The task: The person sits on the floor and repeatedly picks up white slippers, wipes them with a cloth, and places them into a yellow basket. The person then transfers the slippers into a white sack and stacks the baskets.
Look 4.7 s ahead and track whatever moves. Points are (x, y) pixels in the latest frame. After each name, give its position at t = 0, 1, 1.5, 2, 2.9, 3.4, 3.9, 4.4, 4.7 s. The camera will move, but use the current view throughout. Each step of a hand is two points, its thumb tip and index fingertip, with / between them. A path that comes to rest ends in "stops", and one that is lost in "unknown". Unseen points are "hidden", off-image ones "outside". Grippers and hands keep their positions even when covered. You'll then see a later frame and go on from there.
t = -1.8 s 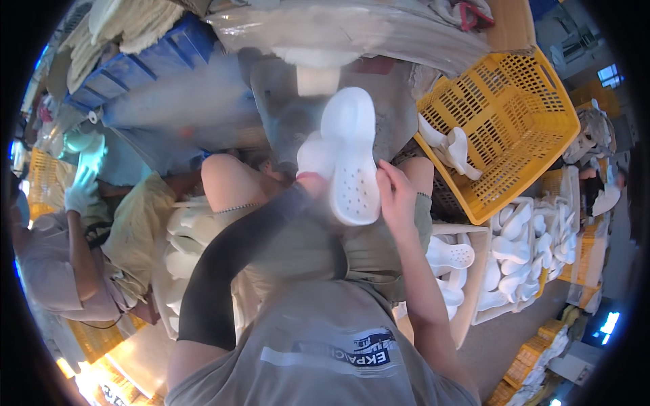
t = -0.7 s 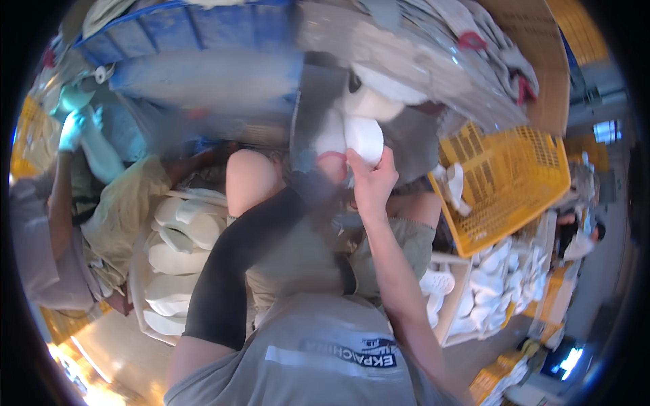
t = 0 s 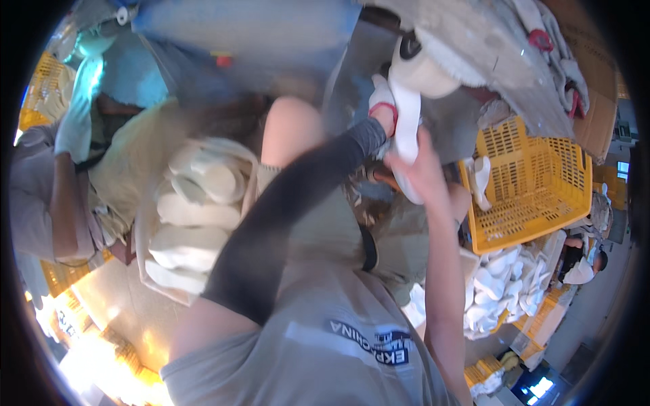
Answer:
white perforated slipper sole: (406, 137) (374, 147) (381, 159) (372, 159) (367, 148) (386, 156) (422, 250) (406, 316) (406, 316)
white perforated slipper sole: (481, 179) (481, 179) (481, 179) (481, 179) (481, 179) (481, 179) (481, 179) (527, 203) (445, 165)
left hand: (377, 77)/(404, 86) (389, 76)/(405, 79) (387, 85)/(410, 93) (377, 84)/(372, 81) (376, 82)/(387, 76) (409, 165)/(409, 142) (391, 133)/(395, 140) (494, 207)/(511, 170) (440, 137)/(452, 142)
right hand: (392, 138)/(407, 112) (371, 122)/(387, 90) (401, 193)/(402, 176) (399, 178)/(393, 164) (387, 189)/(411, 156) (472, 136)/(452, 120) (494, 223)/(489, 213) (533, 214)/(532, 210) (461, 211)/(479, 192)

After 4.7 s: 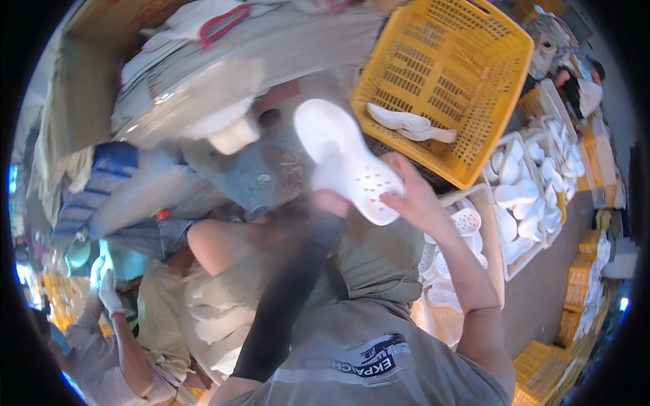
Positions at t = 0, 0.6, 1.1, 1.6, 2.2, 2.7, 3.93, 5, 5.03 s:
white perforated slipper sole: (345, 162) (285, 130) (304, 134) (280, 132) (286, 153) (300, 171) (263, 154) (283, 176) (283, 178)
left hand: (328, 143)/(346, 135) (264, 139)/(257, 145) (284, 113)/(301, 109) (265, 150)/(256, 149) (278, 155)/(279, 150) (305, 164)/(304, 169) (258, 153)/(271, 145) (244, 138)/(259, 127) (243, 140)/(258, 128)
right hand: (384, 190)/(391, 155) (297, 127)/(305, 112) (309, 160)/(331, 118) (298, 132)/(296, 120) (273, 143)/(282, 125) (312, 214)/(312, 181) (257, 170)/(266, 159) (272, 195)/(270, 177) (272, 194)/(272, 178)

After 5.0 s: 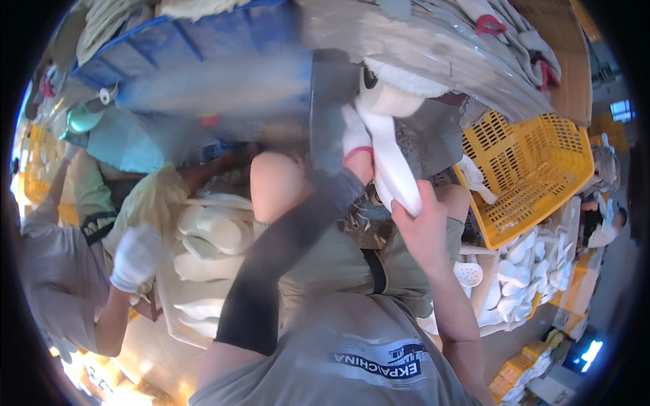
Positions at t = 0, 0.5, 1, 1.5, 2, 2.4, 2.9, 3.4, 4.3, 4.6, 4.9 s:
white perforated slipper sole: (391, 162) (383, 134) (390, 183) (404, 180) (387, 161) (499, 266) (498, 241) hidden hidden hidden hidden
white perforated slipper sole: (483, 193) (483, 193) (483, 193) (483, 193) (483, 193) (486, 183) (501, 168) (365, 166) (395, 113) (374, 144) (419, 137)
left hand: (354, 100)/(368, 97) (371, 113)/(381, 109) (350, 103)/(371, 103) (367, 121)/(365, 121) (377, 158)/(389, 151) (410, 182)/(413, 191) (455, 187)/(451, 181) (358, 171)/(363, 157) (375, 104)/(372, 103) (388, 129)/(386, 125) (406, 106)/(408, 113)
right hand: (394, 176)/(402, 161) (364, 142)/(376, 124) (407, 224)/(407, 195) (425, 221)/(430, 189) (383, 148)/(378, 146) (495, 193)/(495, 190) (501, 168)/(502, 167) (396, 193)/(393, 169) (423, 132)/(437, 117) (416, 112)/(422, 103) (429, 163)/(461, 141)

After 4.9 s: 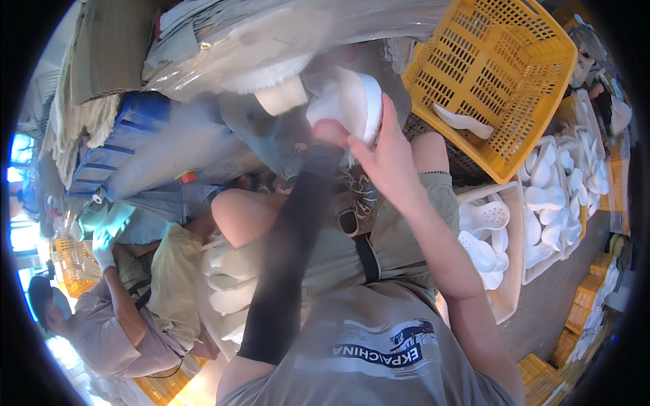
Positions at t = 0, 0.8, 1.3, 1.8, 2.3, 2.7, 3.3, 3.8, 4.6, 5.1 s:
white perforated slipper sole: (355, 107) (313, 124) (330, 132) (352, 135) (338, 125) (351, 133) (331, 127) (339, 163) (341, 148) (313, 164)
left hand: (331, 85)/(341, 88) (304, 130)/(298, 125) (319, 128)/(322, 121) (326, 127)/(334, 129) (298, 109)/(326, 98) (302, 103)/(317, 96) (291, 110)/(308, 99) (317, 120)/(321, 112) (289, 118)/(304, 109) (251, 115)/(280, 98)
right hand: (357, 130)/(384, 90) (342, 88)/(341, 91) (326, 105)/(334, 95) (355, 195)/(361, 172) (307, 162)/(314, 139) (301, 135)/(311, 115) (323, 160)/(327, 141) (300, 152)/(301, 123) (341, 179)/(346, 150) (312, 165)/(314, 151)

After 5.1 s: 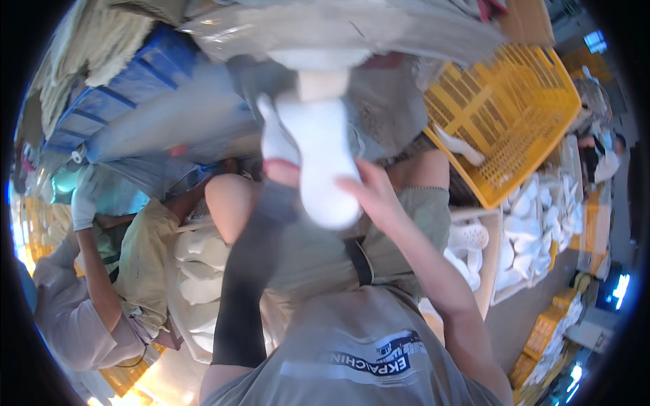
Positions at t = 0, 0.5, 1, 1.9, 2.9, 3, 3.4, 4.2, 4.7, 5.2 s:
white perforated slipper sole: (321, 159) (424, 200) (385, 169) (354, 176) hidden hidden hidden hidden hidden hidden
white perforated slipper sole: (459, 146) (459, 146) (459, 146) (459, 146) (431, 142) (400, 150) (358, 95) (354, 100) (326, 127) (359, 152)
left hand: (268, 96)/(301, 85) (397, 131)/(425, 136) (384, 147)/(377, 121) (306, 110)/(347, 109) (426, 136)/(429, 129) (392, 132)/(409, 130) (334, 84)/(340, 86) (336, 98)/(338, 89) (324, 127)/(311, 123) (352, 148)/(359, 141)
right hand: (334, 161)/(333, 147) (500, 128)/(490, 122) (398, 135)/(384, 139) (377, 203)/(379, 176) (443, 187)/(451, 168) (434, 190)/(452, 158) (383, 109)/(403, 87) (380, 123)/(389, 100) (369, 90)/(369, 87) (379, 152)/(378, 137)

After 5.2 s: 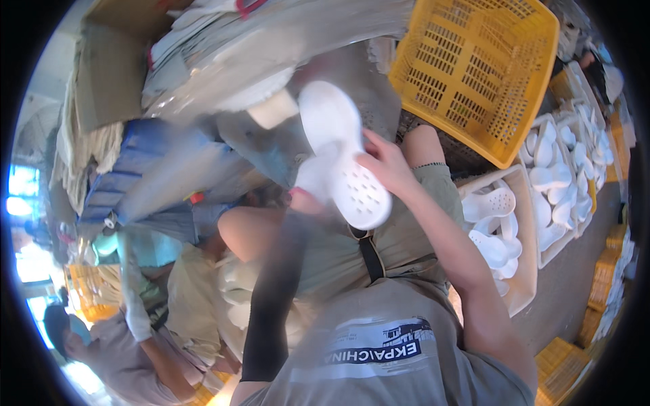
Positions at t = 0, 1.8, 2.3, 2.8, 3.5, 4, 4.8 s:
white perforated slipper sole: (343, 154) (327, 153) (334, 151) (326, 159) (335, 164) (327, 157) (311, 182)
left hand: (333, 153)/(338, 144) (316, 138)/(310, 122) (291, 120)/(310, 106) (286, 135)/(307, 127) (303, 124)/(312, 116) (296, 124)/(301, 114) (248, 131)/(273, 113)
right hand: (353, 149)/(354, 135) (314, 185)/(322, 164) (293, 146)/(300, 125) (332, 192)/(331, 162) (298, 153)/(294, 134) (337, 171)/(325, 152) (339, 204)/(337, 172)

